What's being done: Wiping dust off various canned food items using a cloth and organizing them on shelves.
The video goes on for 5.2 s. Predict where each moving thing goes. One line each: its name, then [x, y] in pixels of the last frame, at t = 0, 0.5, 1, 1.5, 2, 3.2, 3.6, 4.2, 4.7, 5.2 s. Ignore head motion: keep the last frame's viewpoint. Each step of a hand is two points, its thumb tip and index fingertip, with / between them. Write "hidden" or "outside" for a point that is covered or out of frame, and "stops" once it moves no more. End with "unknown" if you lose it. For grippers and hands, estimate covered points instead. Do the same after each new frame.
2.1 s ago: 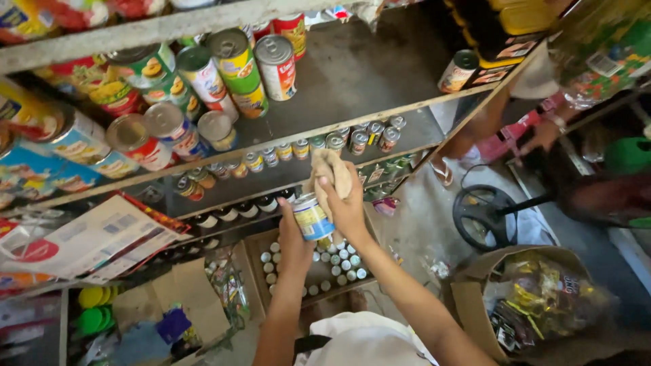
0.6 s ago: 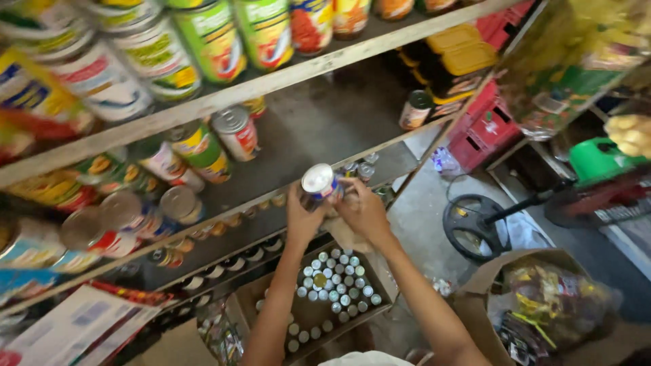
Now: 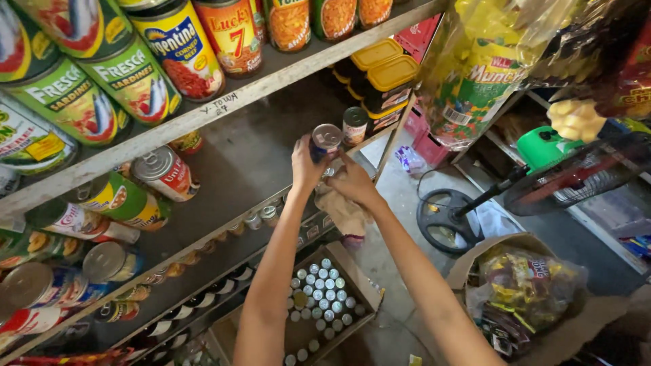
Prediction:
beige cloth: [343, 210] [333, 221] [201, 277] [178, 270] [263, 271] [243, 333] [237, 347] [227, 341] [246, 309] [215, 330]
small blue-labelled can: [112, 262] [112, 262] [112, 262] [112, 243] [187, 295] outside outside outside [188, 364] [191, 357]
left hand: [330, 154]/[312, 134] [312, 165]/[298, 148] [136, 271]/[117, 266] [141, 262]/[124, 249] [231, 293]/[193, 261] [247, 346]/[208, 332] [240, 350]/[194, 342] [244, 351]/[197, 346] [188, 342]/[188, 326] [178, 337]/[201, 312]
right hand: [326, 182]/[342, 146] [318, 190]/[324, 170] [167, 255]/[163, 227] [133, 250]/[140, 210] [247, 249]/[238, 230] [228, 332]/[233, 314] [223, 355]/[238, 336] outside/[230, 352] [243, 295]/[244, 286] [205, 347]/[195, 314]

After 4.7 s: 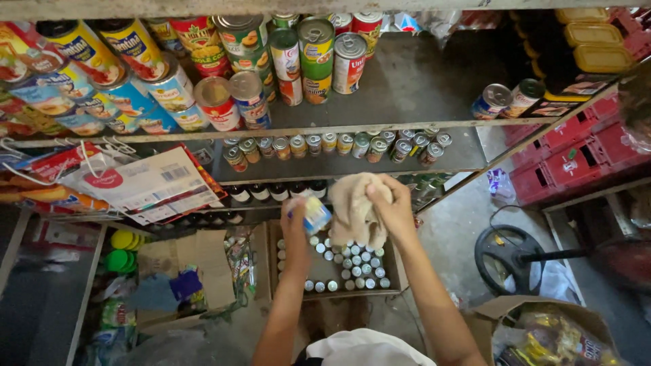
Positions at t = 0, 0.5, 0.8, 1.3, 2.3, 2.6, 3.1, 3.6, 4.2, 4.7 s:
beige cloth: [356, 206] [334, 206] [338, 216] [339, 196] [327, 206] [337, 199] [336, 205] [343, 203] [363, 200] [379, 205]
small blue-labelled can: [313, 215] [309, 215] [309, 211] [311, 214] [310, 218] [318, 221] [313, 221] [319, 214] [347, 220] [354, 217]
left hand: [304, 206]/[304, 197] [291, 202]/[313, 194] [288, 200]/[310, 195] [290, 204]/[313, 198] [297, 209]/[313, 200] [297, 211]/[318, 204] [309, 211]/[314, 207] [297, 201]/[320, 197] [330, 205]/[343, 207] [343, 203]/[353, 206]
right hand: [361, 194]/[362, 189] [320, 214]/[326, 185] [328, 224]/[334, 196] [331, 219]/[323, 207] [314, 215]/[316, 191] [326, 192]/[316, 183] [329, 195]/[324, 184] [338, 199]/[346, 177] [370, 188]/[361, 185] [366, 193]/[368, 194]

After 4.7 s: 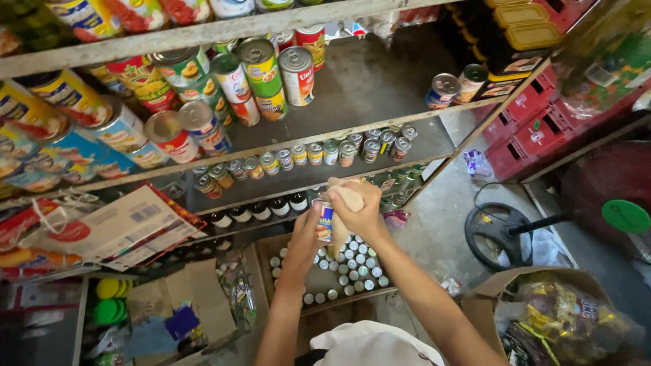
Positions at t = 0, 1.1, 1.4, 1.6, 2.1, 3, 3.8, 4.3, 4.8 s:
beige cloth: [345, 204] [440, 144] [436, 145] [436, 143] [394, 151] [237, 152] [340, 177] [326, 195] [329, 196]
small blue-labelled can: [323, 221] [455, 58] [454, 62] [452, 66] [442, 67] stops
small blue-labelled can: [200, 122] [200, 122] [200, 122] [200, 122] [200, 122] [187, 111] [316, 180] [316, 195] [315, 203]
left hand: [314, 209]/[325, 209] [448, 78]/[427, 56] [449, 80]/[425, 56] [438, 93]/[423, 67] [391, 131]/[388, 134] [212, 134]/[172, 106] [339, 183]/[322, 159] [336, 190]/[320, 169] [333, 195]/[319, 176]
right hand: [329, 195]/[333, 196] [442, 109]/[451, 82] [434, 117]/[448, 90] [433, 117]/[451, 85] [413, 119]/[412, 119] [225, 141]/[226, 111] [324, 181]/[316, 165] [322, 196]/[318, 172] [324, 210]/[318, 199]

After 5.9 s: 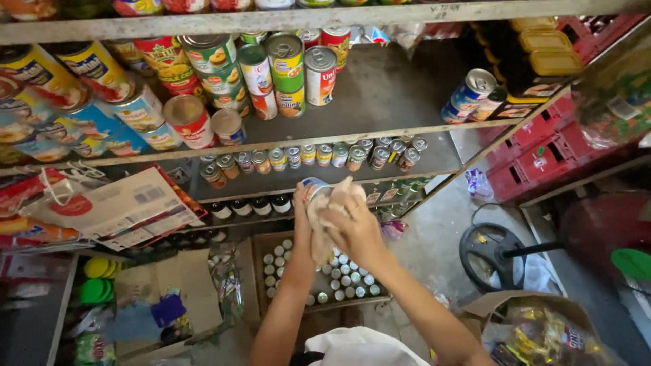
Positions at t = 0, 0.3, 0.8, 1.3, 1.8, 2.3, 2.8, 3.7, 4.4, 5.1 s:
beige cloth: [328, 216] [339, 206] [364, 206] [328, 206] [329, 210] [327, 201] [329, 203] [333, 201] [350, 199] [337, 229]
small blue-labelled can: [314, 193] [315, 205] [314, 203] [313, 214] [313, 209] [312, 210] [313, 212] [318, 216] [319, 224] [307, 234]
left hand: [310, 203]/[316, 184] [298, 194]/[322, 190] [296, 202]/[310, 191] [285, 195]/[311, 194] [277, 203]/[314, 193] [281, 201]/[315, 196] [280, 202]/[312, 199] [309, 208]/[318, 207] [325, 228]/[321, 215] [328, 246]/[302, 213]
right hand: [334, 219]/[329, 206] [344, 212]/[337, 197] [371, 202]/[364, 182] [327, 193]/[324, 179] [328, 192]/[327, 177] [329, 184]/[327, 171] [333, 184]/[330, 173] [324, 193]/[330, 176] [351, 184]/[348, 174] [337, 246]/[324, 237]

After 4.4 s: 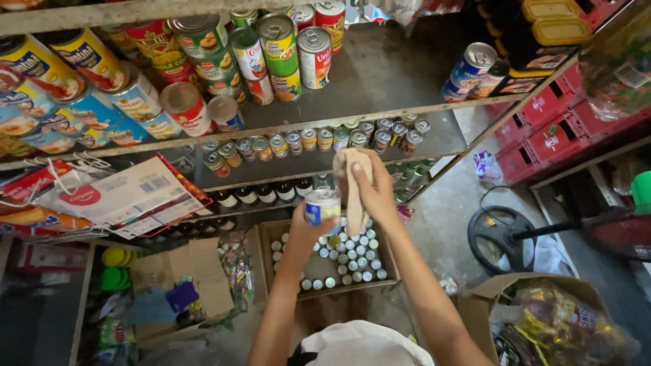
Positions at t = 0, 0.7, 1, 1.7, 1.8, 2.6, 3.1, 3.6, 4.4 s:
beige cloth: [353, 183] [339, 213] [342, 208] [333, 207] [329, 212] [353, 192] [420, 180] [474, 125] [461, 124]
small blue-labelled can: [322, 208] [308, 218] [311, 222] [304, 209] [297, 212] [316, 194] [404, 130] [501, 44] [488, 45]
left hand: [329, 213]/[325, 199] [331, 230]/[304, 197] [335, 234]/[316, 203] [300, 209]/[304, 194] [307, 215]/[294, 195] [310, 186]/[323, 187] [398, 140]/[386, 125] [488, 70]/[478, 31] [470, 66]/[466, 38]
right hand: [354, 167]/[352, 158] [339, 229]/[326, 220] [341, 226]/[329, 217] [320, 238]/[305, 228] [325, 236]/[307, 227] [343, 215]/[338, 206] [411, 147]/[419, 126] [483, 89]/[502, 64] [467, 98]/[493, 64]

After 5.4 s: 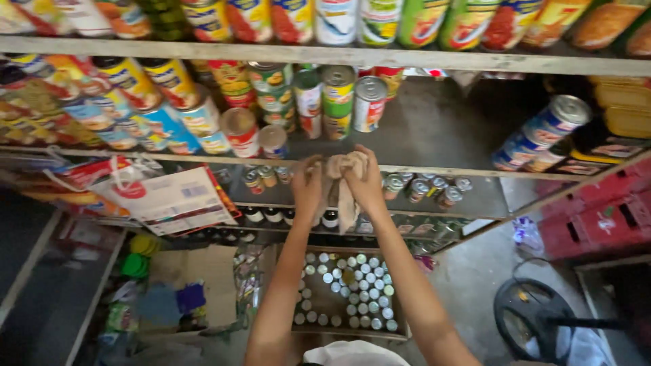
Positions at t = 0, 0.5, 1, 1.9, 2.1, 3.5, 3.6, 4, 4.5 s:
beige cloth: [342, 183] [292, 182] [354, 207] [384, 230] [395, 236] [398, 244] [399, 246] [362, 235] [369, 235]
small blue-labelled can: [274, 141] [268, 141] [325, 168] [368, 223] [371, 222] [353, 234] [354, 233] [337, 227] [336, 226]
left hand: [319, 162]/[324, 160] [272, 161]/[260, 144] [345, 186]/[333, 157] [374, 230]/[368, 193] [376, 231]/[367, 194] [366, 231]/[354, 218] [351, 217]/[353, 224] [324, 209]/[354, 209] [316, 210]/[339, 211]
right hand: [344, 169]/[354, 146] [277, 164]/[285, 133] [354, 186]/[351, 160] [381, 217]/[384, 205] [390, 221]/[394, 211] [406, 241]/[404, 228] [409, 239]/[407, 226] [366, 265]/[350, 247] [366, 256]/[357, 240]

